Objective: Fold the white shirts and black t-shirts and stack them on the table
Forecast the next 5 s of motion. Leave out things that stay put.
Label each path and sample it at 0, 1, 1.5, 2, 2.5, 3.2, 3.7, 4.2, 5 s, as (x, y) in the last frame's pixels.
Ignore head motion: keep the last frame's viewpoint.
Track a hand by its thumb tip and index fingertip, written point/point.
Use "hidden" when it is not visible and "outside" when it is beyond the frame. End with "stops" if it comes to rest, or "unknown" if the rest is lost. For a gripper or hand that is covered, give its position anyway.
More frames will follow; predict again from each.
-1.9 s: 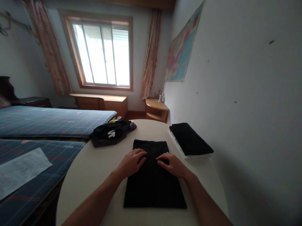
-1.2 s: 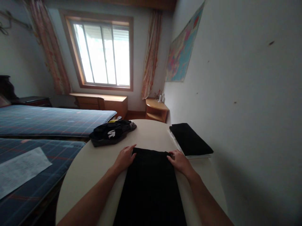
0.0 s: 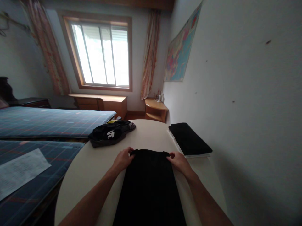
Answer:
plain black t-shirt: (149, 186) (151, 168) (153, 165) (153, 170) (153, 169) (152, 168) (152, 171) (152, 171) (152, 188)
left hand: (133, 155)/(134, 152) (134, 144)/(131, 140) (129, 151)/(131, 150) (131, 176)/(131, 173) (127, 168)/(130, 169) (138, 181)/(144, 177) (141, 163)/(141, 173) (147, 169)/(149, 156) (142, 161)/(144, 152)
right hand: (167, 157)/(168, 156) (173, 148)/(171, 145) (178, 155)/(176, 154) (180, 178)/(178, 175) (176, 173)/(177, 175) (156, 187)/(150, 178) (145, 169)/(147, 155) (146, 175)/(149, 156) (154, 167)/(155, 162)

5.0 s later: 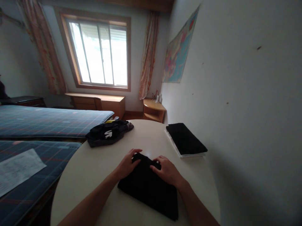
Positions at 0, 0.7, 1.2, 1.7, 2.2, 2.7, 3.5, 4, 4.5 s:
plain black t-shirt: (149, 186) (155, 183) (165, 162) (183, 133) (184, 136) stops
black t-shirt with white lettering: (108, 132) (108, 132) (108, 132) (108, 132) (108, 132) (108, 132) (108, 132) (111, 128) (137, 158)
left hand: (139, 160)/(142, 151) (141, 157)/(142, 152) (139, 156)/(138, 148) (141, 158)/(139, 150) (141, 160)/(139, 152) (140, 161)/(140, 152) (118, 143)/(115, 138) (119, 130)/(116, 119) (144, 161)/(147, 154)
right hand: (151, 166)/(152, 161) (155, 161)/(156, 160) (165, 143)/(166, 141) (182, 119)/(186, 118) (182, 124)/(185, 123) (171, 132)/(175, 128) unknown

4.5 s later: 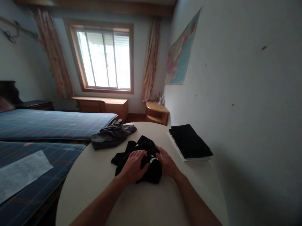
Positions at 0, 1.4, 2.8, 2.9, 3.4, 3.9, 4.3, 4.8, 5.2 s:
black t-shirt with white lettering: (140, 161) (142, 169) (144, 179) (144, 180) (141, 174) (140, 170) (141, 164) (140, 163) (142, 156)
left hand: (147, 164)/(149, 157) (144, 163)/(142, 144) (135, 154)/(130, 143) (136, 159)/(133, 147) (132, 149)/(130, 142) (128, 150)/(126, 146) (130, 151)/(128, 141) (125, 147)/(125, 140) (117, 146)/(118, 140)
right hand: (157, 153)/(155, 146) (153, 156)/(152, 147) (158, 159)/(162, 146) (159, 162)/(162, 152) (162, 152)/(165, 142) (161, 161)/(160, 159) (153, 165)/(151, 158) (155, 163)/(154, 159) (172, 148)/(170, 147)

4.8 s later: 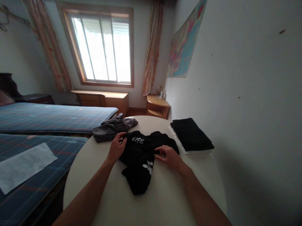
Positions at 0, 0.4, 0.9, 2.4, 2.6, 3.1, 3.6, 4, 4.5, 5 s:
black t-shirt with white lettering: (143, 155) (144, 149) (143, 149) (146, 145) stops
left hand: (127, 139)/(126, 133) (119, 138)/(120, 133) (120, 144)/(123, 138) (140, 148)/(140, 140) (143, 154)/(147, 145) (150, 160)/(150, 151) (145, 155)/(146, 154) (153, 161)/(153, 149) (164, 170)/(161, 158) (158, 158)/(157, 158)
right hand: (157, 155)/(156, 152) (174, 141)/(172, 140) (168, 146)/(165, 146) (161, 151)/(157, 149) (162, 156)/(159, 153) (166, 147)/(164, 146) (171, 141)/(170, 141) (170, 143)/(170, 143) (166, 145)/(166, 145) (159, 150)/(159, 150)

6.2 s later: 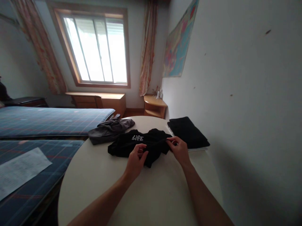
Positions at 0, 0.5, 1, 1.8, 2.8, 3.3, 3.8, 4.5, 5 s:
left hand: (147, 151)/(146, 147) (147, 151)/(148, 149) (144, 157)/(147, 151) (145, 151)/(148, 151) (137, 150)/(140, 146) (137, 149)/(138, 147) (135, 145)/(135, 146) (135, 144)/(134, 150) (133, 144)/(133, 151)
right hand: (166, 140)/(167, 140) (152, 154)/(150, 150) (172, 137)/(170, 136) (176, 137)/(176, 137) (174, 136)/(173, 136) (156, 151)/(152, 147) (166, 141)/(164, 141) (154, 164)/(154, 157) (157, 157)/(157, 156)

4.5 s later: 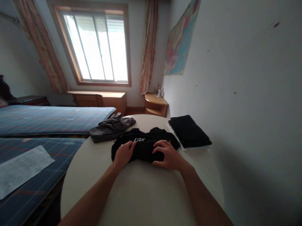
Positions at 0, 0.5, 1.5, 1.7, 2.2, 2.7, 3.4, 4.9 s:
left hand: (135, 143)/(134, 149) (134, 142)/(134, 149) (143, 149)/(143, 150) (141, 147)/(141, 151) (144, 149)/(145, 146) (146, 150)/(148, 146) (140, 145)/(141, 145) (131, 142)/(131, 138)
right hand: (154, 162)/(154, 155) (157, 155)/(157, 154) (158, 144)/(158, 146) (154, 154)/(155, 147) (158, 145)/(158, 144) (157, 144)/(159, 142) (169, 135)/(171, 134) (184, 131)/(186, 131)

